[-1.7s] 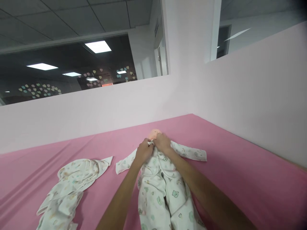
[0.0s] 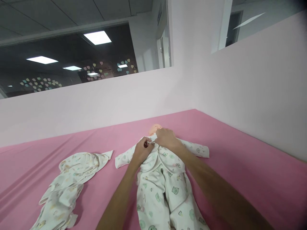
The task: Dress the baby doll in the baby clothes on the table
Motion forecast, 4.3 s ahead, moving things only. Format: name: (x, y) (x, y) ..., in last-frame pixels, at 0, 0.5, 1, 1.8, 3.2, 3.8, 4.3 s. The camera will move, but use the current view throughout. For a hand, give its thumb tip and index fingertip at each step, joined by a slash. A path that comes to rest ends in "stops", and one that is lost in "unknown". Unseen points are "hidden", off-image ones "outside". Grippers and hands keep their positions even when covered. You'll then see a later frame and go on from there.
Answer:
white patterned baby shirt: (158, 155) (159, 154) (159, 156) (157, 148) (158, 146) (161, 144) (161, 144)
left hand: (154, 143)/(152, 144) (155, 144)/(156, 145) (153, 141)/(152, 145) (159, 160)/(157, 149) (113, 155)/(113, 160) (137, 146)/(137, 144) (130, 147)/(131, 148)
right hand: (158, 141)/(157, 138) (161, 141)/(162, 144) (157, 148)/(159, 147) (164, 151)/(167, 151) (199, 138)/(201, 141) (141, 145)/(139, 143) (141, 154)/(136, 146)

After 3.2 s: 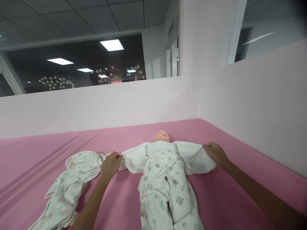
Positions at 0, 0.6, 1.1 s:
left hand: (119, 156)/(118, 161) (142, 149)/(142, 148) (135, 150)/(135, 151)
right hand: (205, 148)/(207, 152) (146, 149)/(144, 146) (145, 158)/(140, 149)

